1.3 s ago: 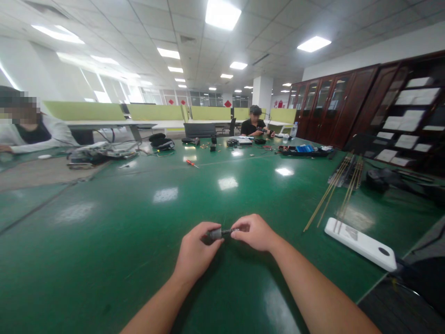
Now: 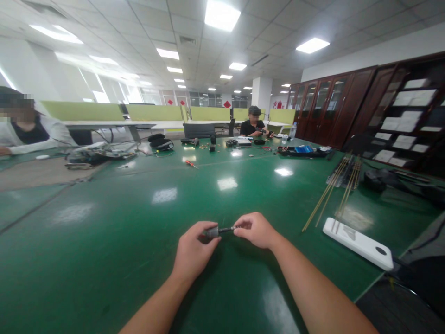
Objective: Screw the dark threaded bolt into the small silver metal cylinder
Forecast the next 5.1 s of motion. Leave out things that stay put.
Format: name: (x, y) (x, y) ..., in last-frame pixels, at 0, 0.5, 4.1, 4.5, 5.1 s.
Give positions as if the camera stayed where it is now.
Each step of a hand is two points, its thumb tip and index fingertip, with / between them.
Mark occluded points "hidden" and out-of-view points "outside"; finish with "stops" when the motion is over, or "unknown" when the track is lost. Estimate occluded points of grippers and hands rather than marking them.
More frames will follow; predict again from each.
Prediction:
small silver metal cylinder: (213, 232) (213, 231) hidden hidden (192, 241)
dark threaded bolt: (226, 230) (226, 229) hidden hidden (202, 233)
right hand: (235, 232)/(233, 231) (236, 231)/(233, 230) (240, 207)/(235, 215) (240, 207)/(235, 216) (235, 237)/(228, 222)

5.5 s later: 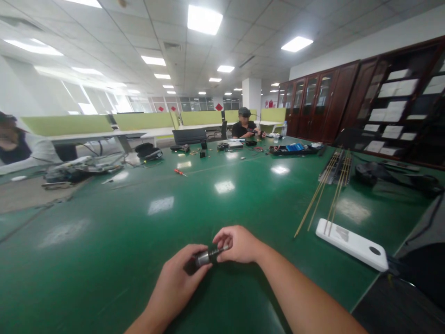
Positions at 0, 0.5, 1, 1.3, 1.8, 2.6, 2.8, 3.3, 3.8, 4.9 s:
right hand: (218, 264)/(214, 246) (216, 267)/(212, 252) (215, 263)/(213, 255) (215, 263)/(214, 255) (215, 263)/(215, 256) (216, 262)/(216, 255) (216, 261)/(216, 255) (216, 259)/(217, 253) (217, 256)/(218, 251) (220, 252)/(221, 248)

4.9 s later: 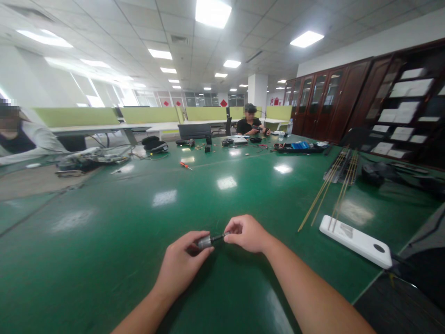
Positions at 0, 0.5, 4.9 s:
small silver metal cylinder: (204, 242) (203, 241) (170, 264)
dark threaded bolt: (218, 238) (219, 236) (167, 257)
left hand: (210, 247)/(209, 236) (210, 246)/(209, 234) (182, 274)/(175, 253)
right hand: (225, 240)/(225, 237) (226, 238)/(227, 235) (230, 234)/(225, 225)

